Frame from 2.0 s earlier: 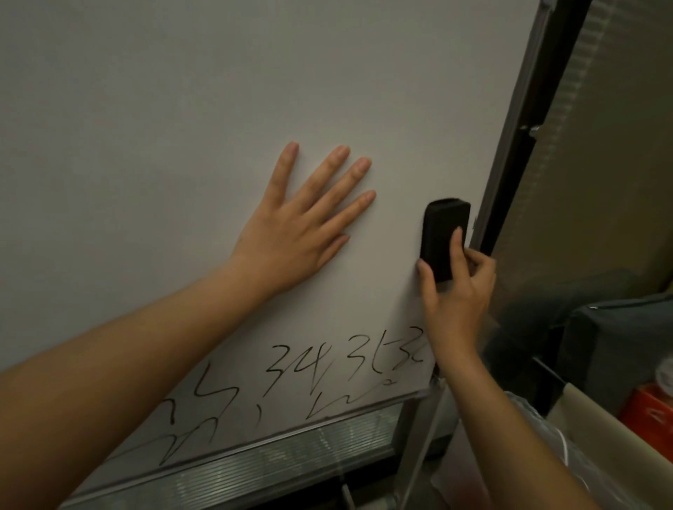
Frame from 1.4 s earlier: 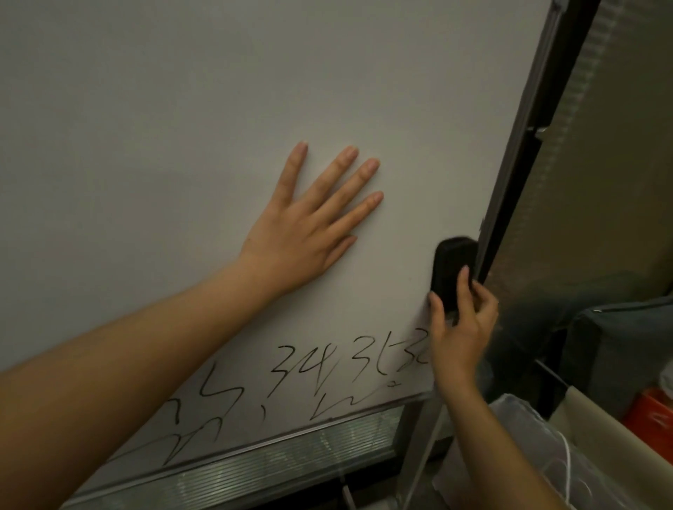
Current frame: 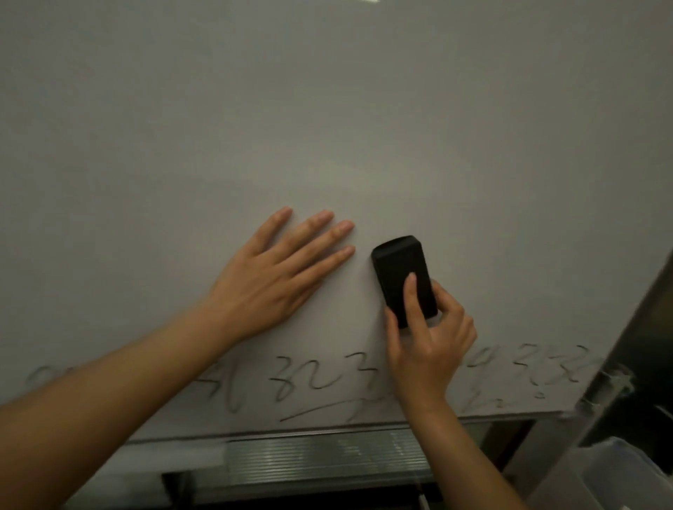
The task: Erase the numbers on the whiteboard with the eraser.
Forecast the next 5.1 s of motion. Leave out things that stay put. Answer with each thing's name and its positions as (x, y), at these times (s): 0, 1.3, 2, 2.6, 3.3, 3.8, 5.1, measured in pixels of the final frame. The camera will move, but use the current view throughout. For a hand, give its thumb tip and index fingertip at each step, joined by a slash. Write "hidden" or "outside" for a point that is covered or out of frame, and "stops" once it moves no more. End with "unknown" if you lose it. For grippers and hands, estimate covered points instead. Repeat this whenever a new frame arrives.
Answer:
black whiteboard eraser: (404, 281) (51, 386) (66, 368) (111, 322) (159, 378) (181, 404) (226, 406)
left hand: (317, 265)/(345, 233) (30, 290)/(52, 253) (34, 287)/(52, 255) (44, 294)/(54, 258) (53, 298)/(53, 259) (49, 306)/(50, 262) (61, 314)/(51, 266)
right hand: (392, 304)/(412, 274) (80, 376)/(51, 369) (96, 361)/(66, 350) (152, 323)/(100, 310) (199, 372)/(150, 366) (217, 399)/(174, 393) (260, 410)/(213, 394)

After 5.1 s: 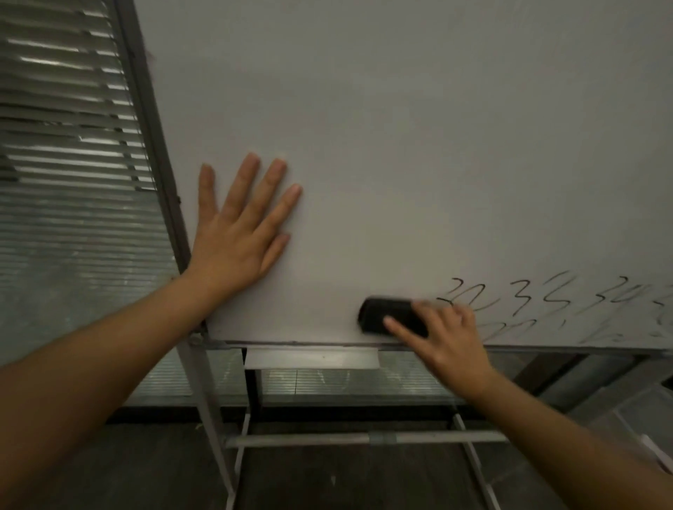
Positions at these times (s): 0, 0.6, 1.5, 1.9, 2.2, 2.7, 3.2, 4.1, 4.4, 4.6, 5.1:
black whiteboard eraser: (396, 318) (450, 326) (459, 345) (460, 360) (477, 321) (479, 296) (498, 267) (530, 331) (548, 289) (553, 275) (562, 290)
left hand: (285, 222)/(293, 174) (306, 238)/(291, 181) (452, 218)/(477, 177) (451, 220)/(476, 179) (449, 218)/(479, 177) (448, 218)/(480, 178) (448, 219)/(479, 178) stops
right hand: (422, 323)/(393, 305) (479, 326)/(445, 310) (476, 344)/(444, 342) (470, 346)/(447, 339) (502, 319)/(469, 313) (501, 295)/(469, 287) (528, 262)/(495, 257) (558, 331)/(523, 320) (580, 285)/(543, 279) (580, 272)/(555, 264) (594, 286)/(559, 280)

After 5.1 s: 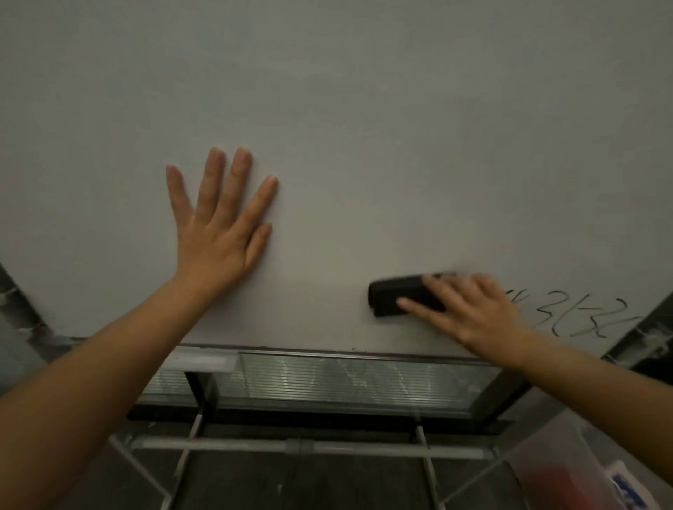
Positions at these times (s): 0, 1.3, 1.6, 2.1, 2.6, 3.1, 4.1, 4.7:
black whiteboard eraser: (409, 295) (426, 345) (468, 361) (509, 368) (551, 316) (500, 295) (469, 320) (454, 344)
left hand: (266, 216)/(268, 169) (265, 241)/(276, 198) (269, 253)/(289, 220) (377, 278)/(407, 257) (470, 259)/(506, 229) (463, 247)/(492, 217) stops
right hand: (441, 292)/(408, 285) (448, 354)/(422, 335) (488, 403)/(471, 347) (475, 374)/(556, 353) (519, 337)/(584, 292) (498, 309)/(502, 286) (480, 327)/(470, 307) (470, 347)/(443, 336)

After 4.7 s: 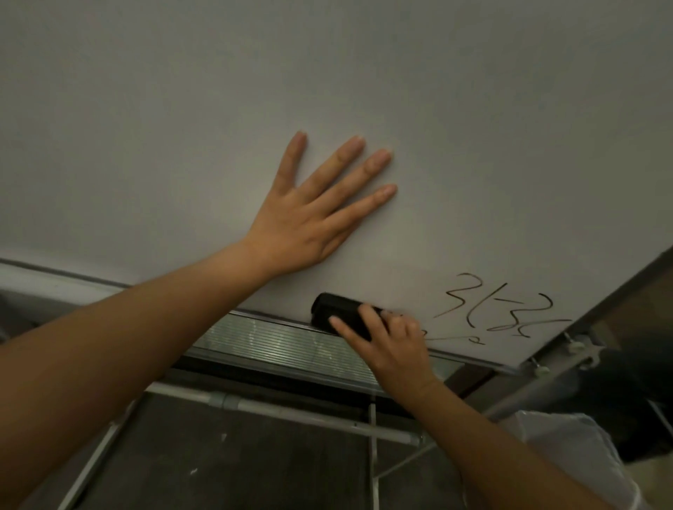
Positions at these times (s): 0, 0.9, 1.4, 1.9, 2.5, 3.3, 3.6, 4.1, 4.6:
black whiteboard eraser: (350, 318) (363, 305) (553, 273) (552, 276) (568, 266) (467, 308) (518, 272) (490, 299) (511, 315)
left hand: (354, 200)/(384, 166) (352, 207)/(381, 174) (418, 218)/(459, 184) (490, 208)/(537, 169) (485, 210)/(535, 170) (487, 206)/(534, 168) (488, 206)/(532, 169) (484, 201)/(529, 165) (486, 199)/(528, 164)
right hand: (368, 324)/(338, 307) (376, 319)/(362, 289) (527, 293)/(584, 261) (523, 293)/(579, 260) (543, 284)/(598, 252) (471, 326)/(479, 294) (507, 290)/(538, 262) (486, 320)/(504, 288) (499, 340)/(529, 307)

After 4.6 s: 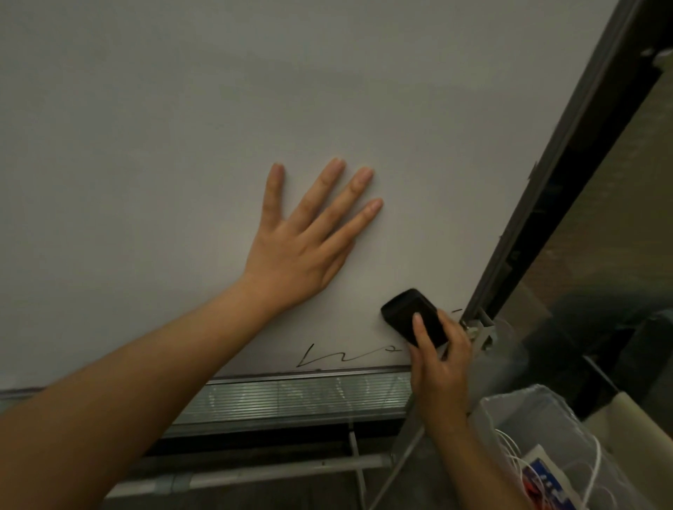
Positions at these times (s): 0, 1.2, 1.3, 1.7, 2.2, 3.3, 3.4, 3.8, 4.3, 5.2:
black whiteboard eraser: (415, 320) (426, 307) (426, 313) (407, 342) (261, 340) (250, 338) (215, 341) (84, 342) outside outside
left hand: (347, 224)/(368, 188) (344, 223)/(366, 186) (343, 225)/(365, 189) (306, 248)/(332, 217) (258, 275)/(285, 246) (179, 296)/(219, 274) (157, 309)/(199, 287) (52, 327)/(94, 296) outside outside
right hand: (415, 344)/(423, 310) (420, 332)/(442, 300) (415, 335)/(441, 306) (384, 351)/(429, 330) (243, 356)/(283, 320) (239, 350)/(270, 323) (205, 357)/(235, 326) (86, 348)/(78, 324) outside outside

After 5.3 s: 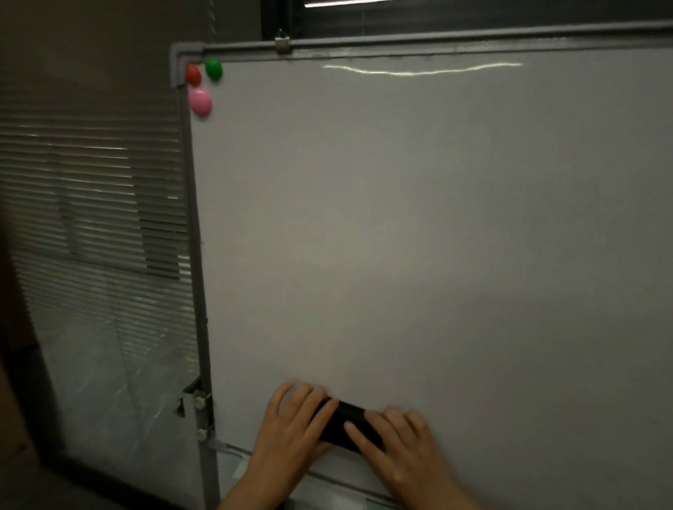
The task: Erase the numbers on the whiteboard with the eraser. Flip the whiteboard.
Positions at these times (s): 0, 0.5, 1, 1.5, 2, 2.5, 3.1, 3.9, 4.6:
black whiteboard eraser: (350, 426) (329, 478) (322, 470) (315, 445) (312, 465) (323, 474) (306, 472) stops
left hand: (334, 425)/(332, 395) (307, 499)/(317, 450) (298, 488)/(315, 445) (304, 451)/(304, 411) (297, 475)/(289, 439) (305, 472)/(304, 447) outside (433, 487)/(447, 494) (433, 478)/(452, 480)
right hand: (374, 424)/(352, 412) (337, 460)/(321, 450) (330, 491)/(335, 456) (333, 482)/(331, 431) (345, 501)/(335, 451) outside/(351, 467) outside outside outside

